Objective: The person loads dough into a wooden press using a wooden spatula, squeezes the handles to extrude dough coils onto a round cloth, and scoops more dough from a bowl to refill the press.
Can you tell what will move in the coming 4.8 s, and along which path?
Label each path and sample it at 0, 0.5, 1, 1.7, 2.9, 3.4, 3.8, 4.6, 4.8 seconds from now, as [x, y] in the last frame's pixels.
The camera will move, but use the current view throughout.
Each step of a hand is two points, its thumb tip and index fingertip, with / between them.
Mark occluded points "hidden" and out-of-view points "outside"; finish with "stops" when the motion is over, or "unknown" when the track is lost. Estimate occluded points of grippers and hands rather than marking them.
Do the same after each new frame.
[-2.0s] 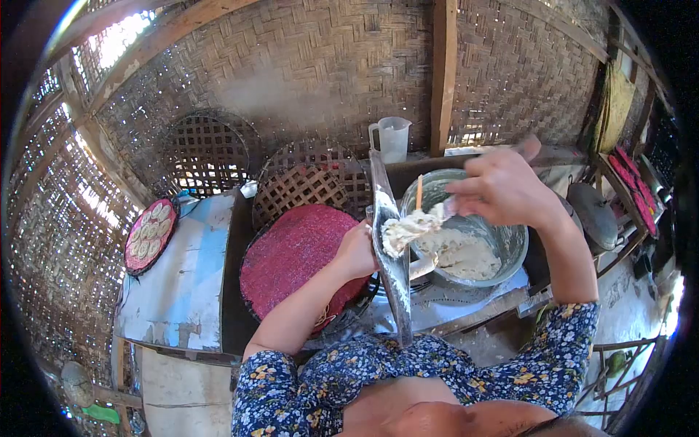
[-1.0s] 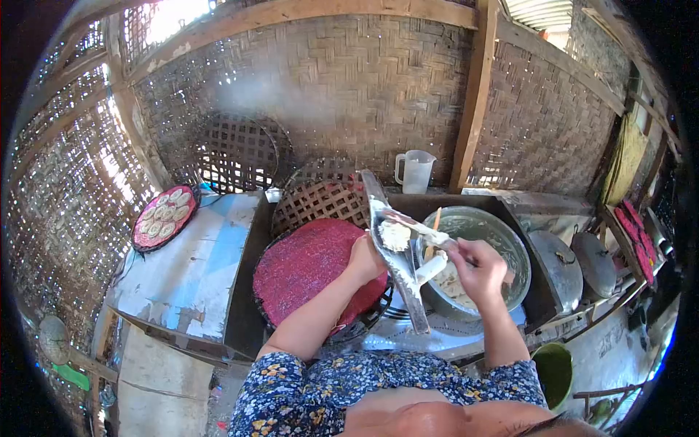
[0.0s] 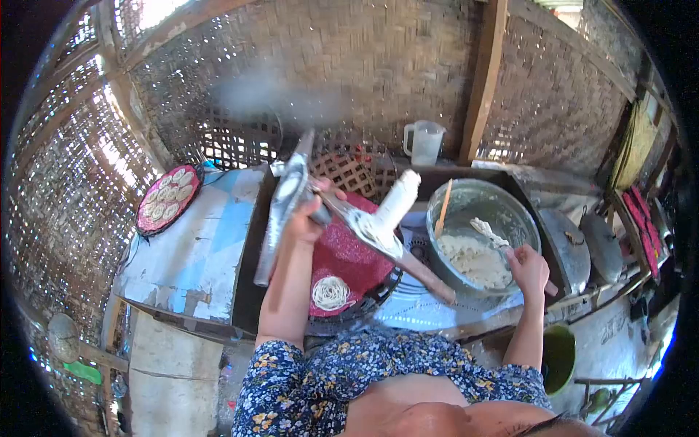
wooden press half with metal cylinder: [288, 197] [275, 199] [254, 201] [242, 213] [250, 213] [281, 227] [307, 240] [307, 246] [297, 253]
wooden press half with white plunger: [377, 235] [360, 229] [335, 211] [328, 216] [333, 236] [372, 242] [339, 216] [334, 229] [313, 236]
dough spatula with dark wooden handle: [509, 252] [503, 271] [437, 285] [450, 282] [502, 276] [470, 274] hidden hidden hidden
left hand: [318, 201]/[320, 185] [287, 200]/[292, 184] [260, 201]/[265, 186] [254, 208]/[256, 196] [261, 221]/[264, 203] [302, 234]/[315, 188] [322, 255]/[314, 234] [321, 266]/[314, 249] [319, 270]/[310, 251]
right hand: [512, 252]/[520, 255] [496, 260]/[501, 263] [438, 290]/[440, 288] [452, 286]/[454, 286] [499, 268]/[506, 263] [418, 233]/[362, 247] [367, 271]/[358, 226] [348, 282]/[337, 212] [330, 287]/[315, 226]

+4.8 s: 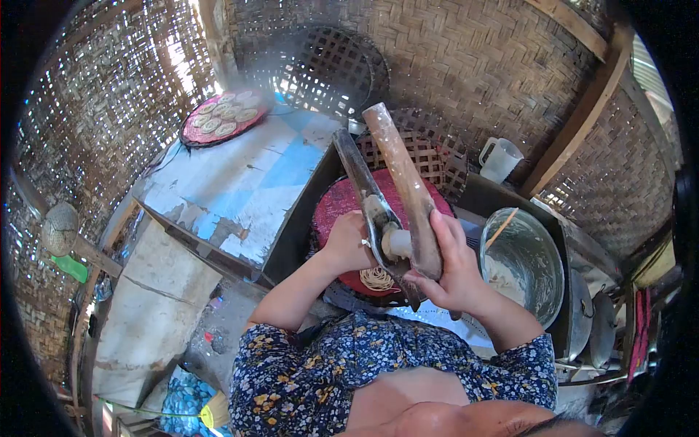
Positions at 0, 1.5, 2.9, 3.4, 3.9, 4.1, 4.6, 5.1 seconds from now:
wooden press half with metal cylinder: [378, 225] [337, 214] [355, 216] [380, 196] [420, 187] [418, 192] [403, 197] [415, 197]
wooden press half with white plunger: [419, 219] [364, 198] [389, 219] [406, 195] [446, 181] [446, 186] [433, 190] [447, 193]
round woven tray with red cloth: [379, 235] [379, 235] [379, 235] [379, 235] [386, 240] [386, 242] [386, 244] [411, 233]
left hand: [394, 251]/[392, 228] [237, 150]/[260, 149] [371, 209]/[376, 209] [352, 228]/[344, 212] [321, 241]/[311, 232] [330, 259]/[310, 246] [339, 275]/[332, 245] [378, 255]/[371, 226]
right hand: [411, 276]/[432, 211] [417, 241]/[402, 227] [437, 267]/[423, 242] [438, 249]/[430, 227] [467, 242]/[450, 223] [469, 246]/[450, 231] [459, 254]/[441, 231] [469, 259]/[452, 241]

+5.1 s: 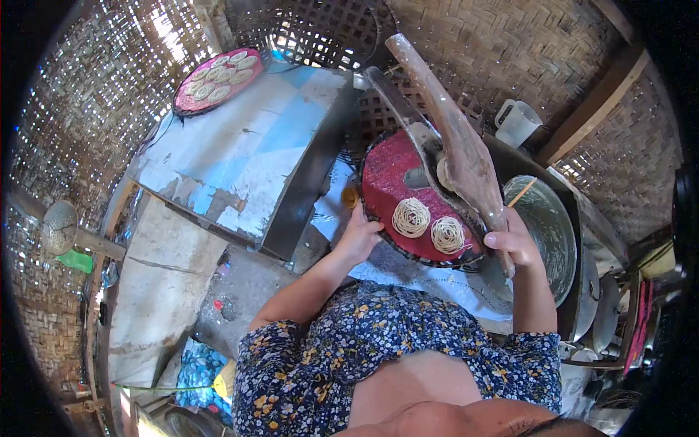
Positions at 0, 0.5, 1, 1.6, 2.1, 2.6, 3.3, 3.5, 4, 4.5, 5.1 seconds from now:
wooden press half with metal cylinder: [430, 164] [411, 170] [389, 160] [392, 159] [384, 154] [408, 155] [462, 149] [482, 168] [496, 195] [502, 180] [506, 175]
wooden press half with white plunger: [467, 162] [448, 150] [411, 149] [422, 152] [418, 153] [440, 164] [483, 151] [506, 168] [512, 193] [520, 181] [524, 182]
left hand: [386, 225]/[380, 192] [307, 51]/[368, 32] [307, 81]/[335, 82] [286, 74]/[319, 81] [276, 68]/[306, 79] [413, 130]/[420, 144] [399, 178]/[397, 165] [418, 120]/[409, 100] [446, 87]/[481, 90] [469, 80]/[478, 67] [471, 74]/[482, 58]
right hand: [490, 242]/[470, 216] [491, 198]/[453, 210] [444, 182]/[438, 196] [468, 204]/[459, 199] [460, 209]/[451, 183] [476, 215]/[471, 206] [500, 205]/[494, 205] [526, 220]/[511, 228] [533, 219]/[520, 245] [541, 225]/[535, 242] [544, 230]/[537, 228]

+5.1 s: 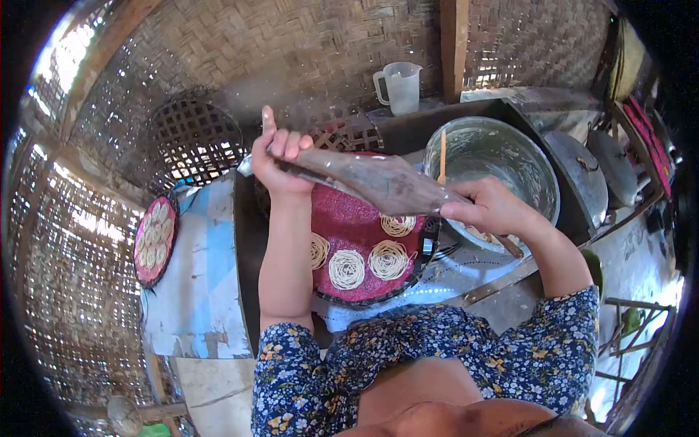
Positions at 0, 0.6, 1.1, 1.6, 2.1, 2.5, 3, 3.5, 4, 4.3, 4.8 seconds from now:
wooden press half with metal cylinder: [363, 197] [403, 196] [409, 179] [420, 160] [418, 199] [442, 255] [454, 270] [374, 244] [329, 222] [390, 228] [417, 275]
wooden press half with white plunger: [388, 185] [431, 191] [437, 176] [448, 162] [434, 171] [512, 276] [542, 309] [515, 233] [450, 195] [476, 202] [474, 253]
dough spatula with dark wooden handle: [502, 239] [502, 239] [502, 239] [502, 239] [502, 239] [502, 239] [502, 239] [502, 239] [504, 233] [517, 208] [544, 188]
left hand: [269, 134]/[267, 109] [365, 128]/[399, 124] [416, 180]/[423, 188] [390, 210]/[384, 187] [414, 209]/[398, 198] [418, 273]/[415, 261] [430, 283]/[431, 277] [410, 240]/[413, 214] [358, 207]/[358, 183] [407, 218]/[406, 189] [448, 269]/[414, 241]
right hand: [444, 212]/[449, 202] [477, 223]/[488, 226] [477, 210]/[484, 212] [486, 200]/[491, 212] [433, 191]/[437, 157] [501, 275]/[512, 217] [543, 283]/[562, 247] [594, 239]/[604, 239] [508, 250]/[500, 238] [520, 214]/[518, 209] [546, 193]/[546, 193]

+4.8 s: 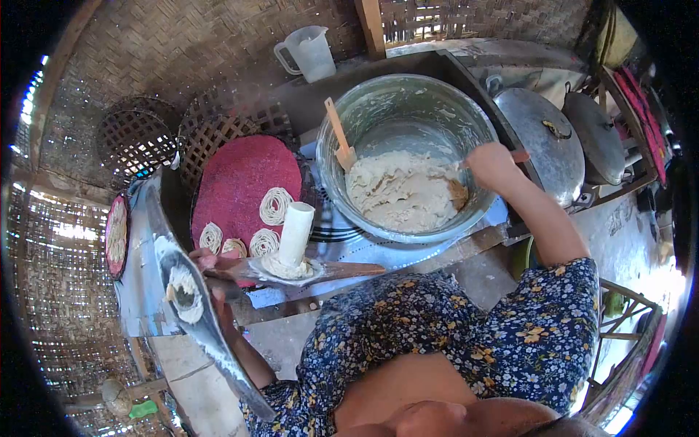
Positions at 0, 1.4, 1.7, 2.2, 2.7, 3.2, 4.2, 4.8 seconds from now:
wooden press half with metal cylinder: [188, 297] [328, 206] [320, 195] [316, 184] [299, 179] [306, 148] [169, 320] [159, 357]
wooden press half with white plunger: [288, 270] [332, 264] [358, 217] [353, 208] [342, 212] [359, 202] [262, 310] [241, 346]
dough spatula with dark wooden handle: [475, 164] [418, 142] [401, 162] [402, 131] [422, 142] [394, 165] [436, 195] [436, 195]
left hand: [218, 295]/[208, 258] [337, 209]/[328, 183] [331, 195]/[317, 170] [322, 188]/[312, 171] [305, 179]/[297, 162] [309, 148]/[312, 144] [200, 331]/[182, 305] [188, 365]/[170, 345]
right hand: [480, 170]/[481, 169] [444, 157]/[426, 136] [363, 210]/[344, 201] [424, 153]/[424, 138] [445, 168]/[457, 156] [393, 192]/[405, 176] [400, 273]/[394, 267] [383, 257]/[386, 254]

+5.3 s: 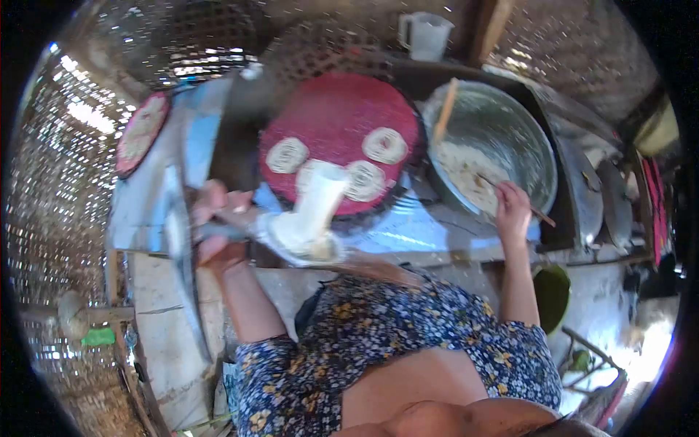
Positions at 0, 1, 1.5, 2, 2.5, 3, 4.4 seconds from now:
wooden press half with metal cylinder: [181, 243] [264, 154] [285, 131] [467, 78] [521, 113] [337, 109] [285, 106]
wooden press half with white plunger: [303, 241] [321, 102] [285, 114] [546, 77] [589, 109] [373, 79] [309, 89]
dough spatula with dark wooden handle: [510, 194] [518, 210] [518, 210] hidden hidden hidden hidden
left hand: [219, 245]/[206, 215] [296, 176]/[289, 121] [314, 151]/[312, 119] [291, 56]/[296, 26] outside [276, 33]/[294, 8] [190, 58]/[203, 61]
right hand: [501, 193]/[501, 185] [321, 167]/[319, 63] [307, 179]/[295, 86] [512, 199]/[457, 140] [538, 234]/[469, 161] [440, 118]/[396, 139] [372, 145]/[374, 121]

